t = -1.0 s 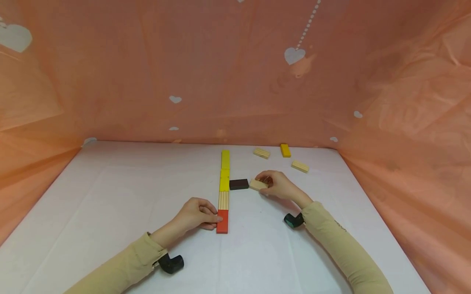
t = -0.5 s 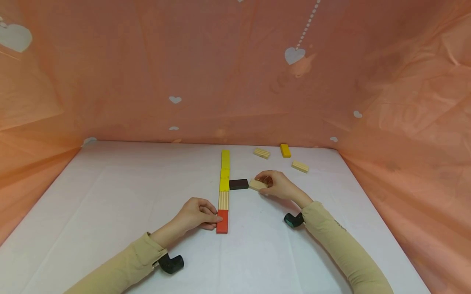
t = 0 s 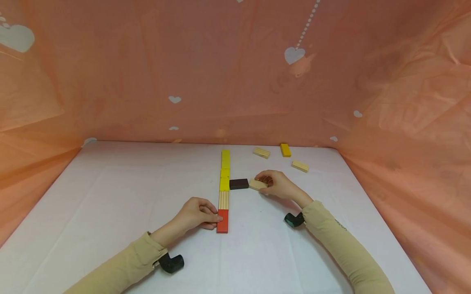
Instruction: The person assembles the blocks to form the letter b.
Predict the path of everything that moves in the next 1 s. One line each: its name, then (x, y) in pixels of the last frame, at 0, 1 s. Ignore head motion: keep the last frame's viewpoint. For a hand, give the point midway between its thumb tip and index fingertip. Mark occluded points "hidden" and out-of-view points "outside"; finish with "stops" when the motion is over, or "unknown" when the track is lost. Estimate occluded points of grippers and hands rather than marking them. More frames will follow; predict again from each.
right hand: (254, 186) (268, 171)

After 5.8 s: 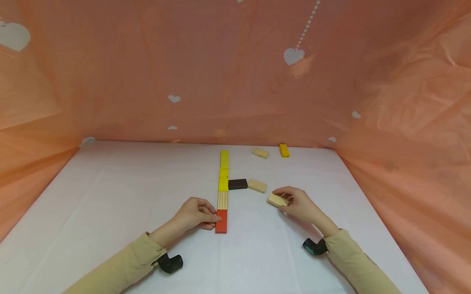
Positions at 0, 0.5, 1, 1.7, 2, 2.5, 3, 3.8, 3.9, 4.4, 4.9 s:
striped wooden block: (277, 201) (273, 200) (272, 202) (272, 202) (271, 201) (269, 202) stops

